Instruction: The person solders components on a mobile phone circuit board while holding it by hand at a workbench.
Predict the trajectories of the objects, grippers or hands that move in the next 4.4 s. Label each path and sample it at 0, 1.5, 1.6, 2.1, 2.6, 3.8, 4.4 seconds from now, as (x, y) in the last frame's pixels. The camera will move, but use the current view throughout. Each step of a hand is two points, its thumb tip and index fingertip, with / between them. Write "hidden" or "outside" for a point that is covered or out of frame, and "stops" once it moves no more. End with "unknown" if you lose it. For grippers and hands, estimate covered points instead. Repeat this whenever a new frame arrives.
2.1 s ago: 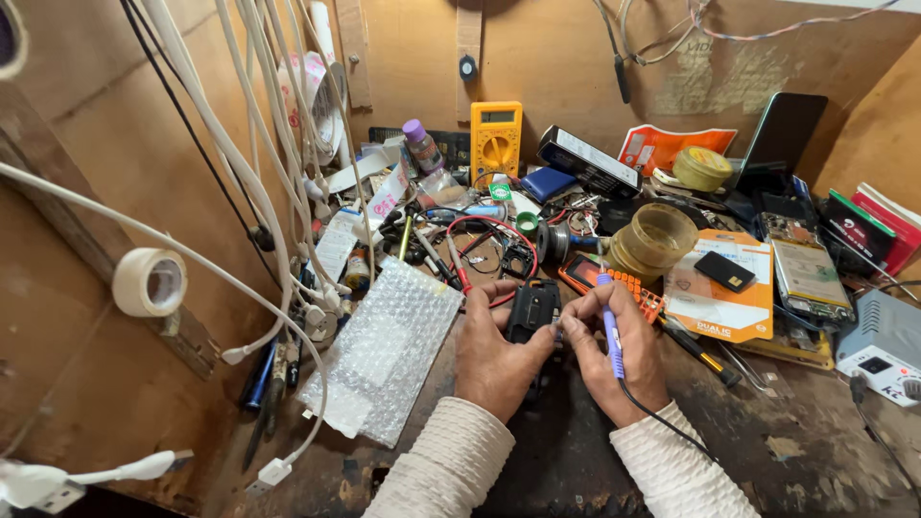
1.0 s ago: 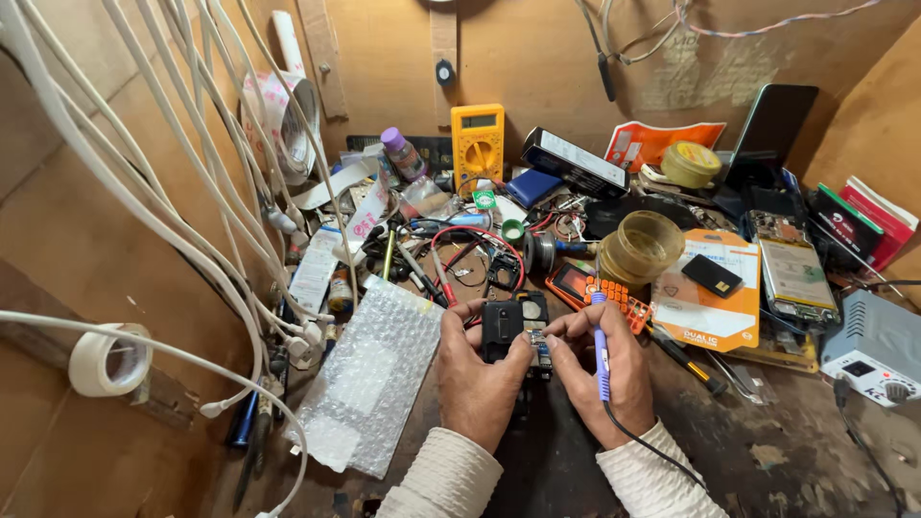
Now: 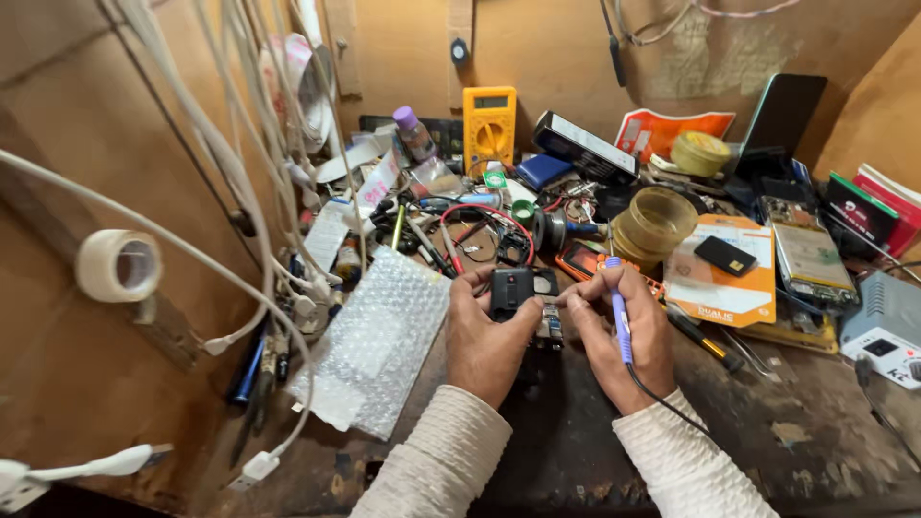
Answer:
opened black phone with circuit board: (520, 302) (518, 298) (518, 298) (516, 301) (520, 299) (542, 294) (539, 296)
left hand: (537, 298)/(494, 271) (537, 298)/(491, 267) (538, 299)/(493, 268) (535, 300)/(491, 268) (538, 298)/(497, 269) (545, 302)/(522, 241) (536, 297)/(508, 248)
right hand: (573, 298)/(589, 297) (558, 296)/(574, 292) (559, 296)/(576, 294) (569, 290)/(588, 291) (552, 294)/(575, 290) (556, 286)/(576, 289) (557, 288)/(573, 283)

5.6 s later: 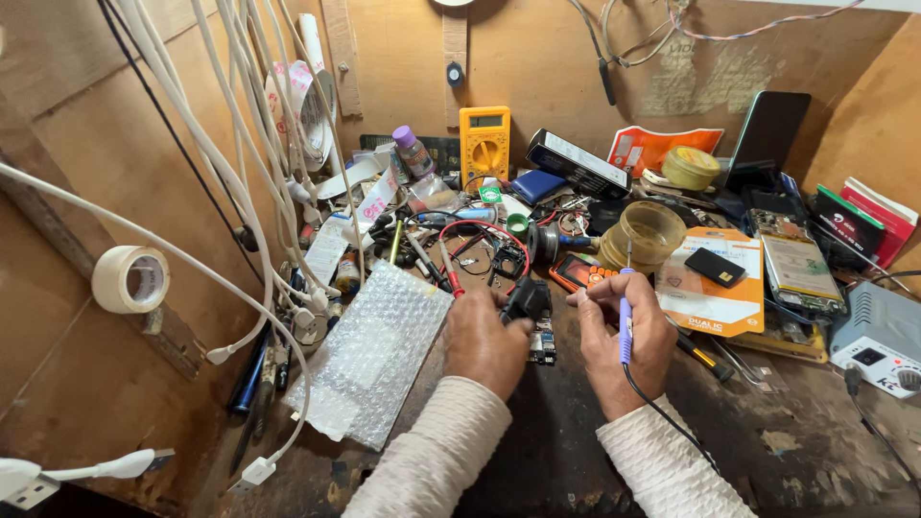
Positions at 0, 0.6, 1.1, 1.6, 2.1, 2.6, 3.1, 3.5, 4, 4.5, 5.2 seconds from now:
purple soldering iron: (626, 317) (611, 323) (604, 330) (602, 330) (604, 330) (599, 330) (594, 332) (603, 328) (632, 336) (626, 334) (584, 327)
opened black phone with circuit board: (528, 309) (515, 310) stops
left hand: (530, 325)/(501, 309) (505, 308)/(481, 293) (498, 305)/(476, 288) (497, 304)/(475, 287) (498, 304)/(475, 286) (497, 303)/(474, 285) (497, 301)/(472, 285) (498, 301)/(473, 283) (502, 305)/(482, 287) (497, 304)/(481, 284) (496, 301)/(478, 280)
right hand: (584, 294)/(595, 294) (564, 303)/(577, 301) (558, 309)/(569, 308) (555, 312)/(566, 312) (557, 312)/(567, 312) (550, 313)/(563, 315) (545, 318)/(557, 316) (551, 314)/(562, 312) (616, 280)/(587, 276) (595, 307)/(601, 282) (539, 309)/(542, 288)

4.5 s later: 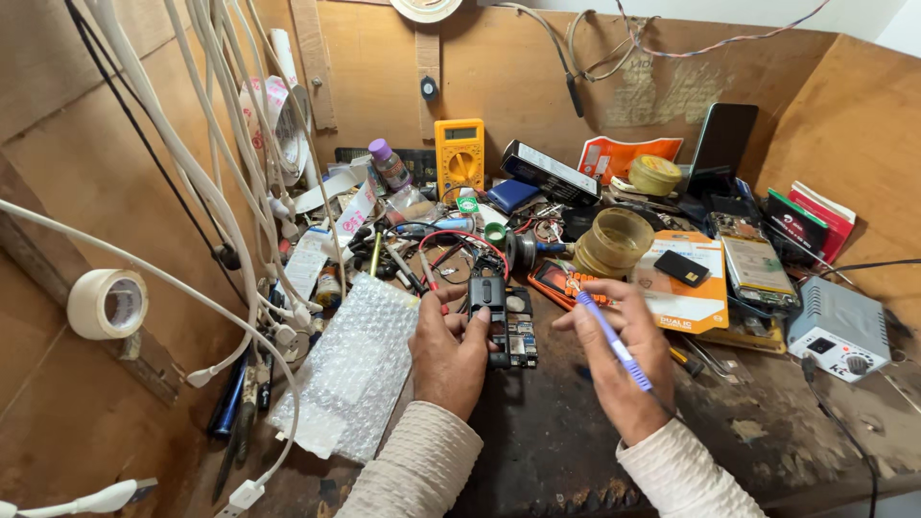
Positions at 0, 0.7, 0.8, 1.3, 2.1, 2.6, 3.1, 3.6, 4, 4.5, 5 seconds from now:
purple soldering iron: (610, 337) (570, 331) (569, 333) (569, 331) (575, 324) (587, 313) (586, 313) (581, 320) (578, 318) (582, 319) (558, 335)
right hand: (580, 312)/(584, 287) (526, 315)/(528, 295) (524, 315)/(526, 296) (530, 319)/(535, 304) (529, 314)/(540, 301) (535, 303)/(551, 292) (530, 308)/(544, 291) (536, 304)/(543, 295) (531, 308)/(542, 300) (530, 310)/(549, 294) (528, 316)/(528, 303)

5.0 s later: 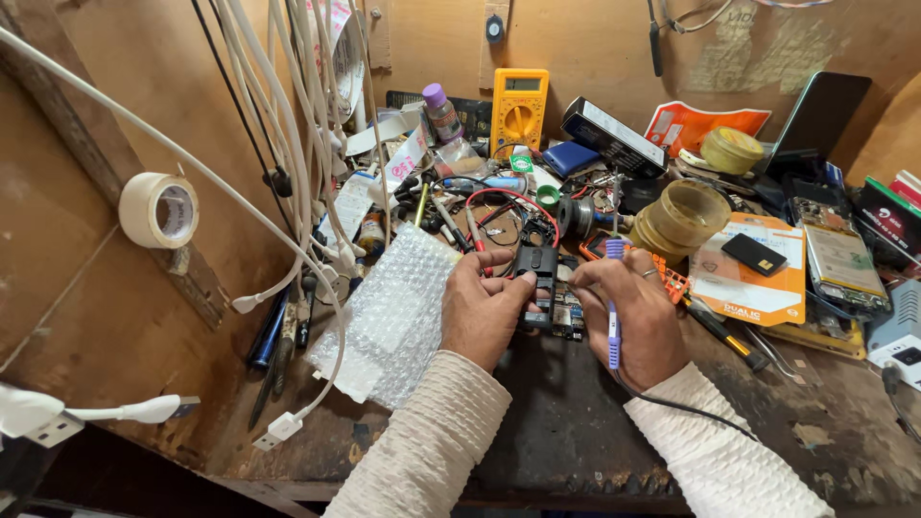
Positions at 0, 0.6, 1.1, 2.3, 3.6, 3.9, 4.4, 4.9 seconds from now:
purple soldering iron: (613, 311) (619, 295) (713, 298) outside outside stops
opened black phone with circuit board: (540, 288) (541, 289) (548, 294) (555, 293) (555, 293) (555, 293) (561, 288) (545, 288)
left hand: (529, 276)/(509, 257) (529, 279)/(513, 258) (537, 286)/(520, 268) outside outside outside (556, 258)/(554, 230) (553, 309)/(531, 268)
right hand: (579, 288)/(584, 273) (591, 280)/(598, 267) (711, 246)/(684, 222) outside outside outside/(901, 308) (610, 289)/(608, 293) (582, 294)/(586, 294)

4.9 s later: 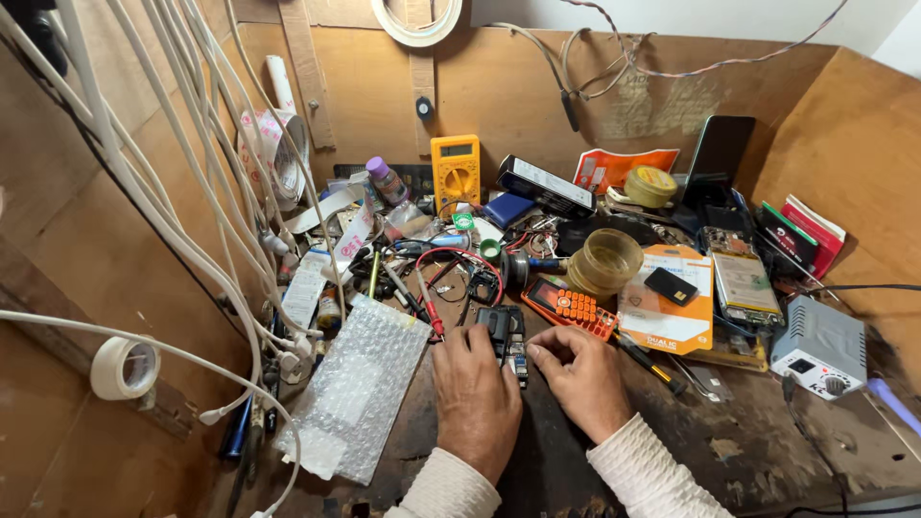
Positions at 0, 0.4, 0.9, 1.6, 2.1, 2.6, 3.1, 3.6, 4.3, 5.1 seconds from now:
opened black phone with circuit board: (502, 342) (500, 342) (501, 342) (500, 343) (500, 342) (498, 343) (497, 344) (499, 345) (525, 343) (516, 344)
left hand: (506, 369)/(481, 333) (507, 362)/(476, 323) (507, 361)/(475, 326) (507, 363)/(476, 333) (506, 367)/(474, 334) (505, 362)/(475, 335) (503, 360)/(474, 337) (505, 366)/(475, 335) (509, 341)/(516, 292) (518, 344)/(499, 294)
right hand: (533, 348)/(538, 346) (538, 349)/(540, 345) (526, 344)/(527, 339) (524, 327)/(533, 331) (524, 319)/(538, 333) (543, 324)/(541, 335) (527, 346)/(530, 347) (532, 332)/(538, 338) stops

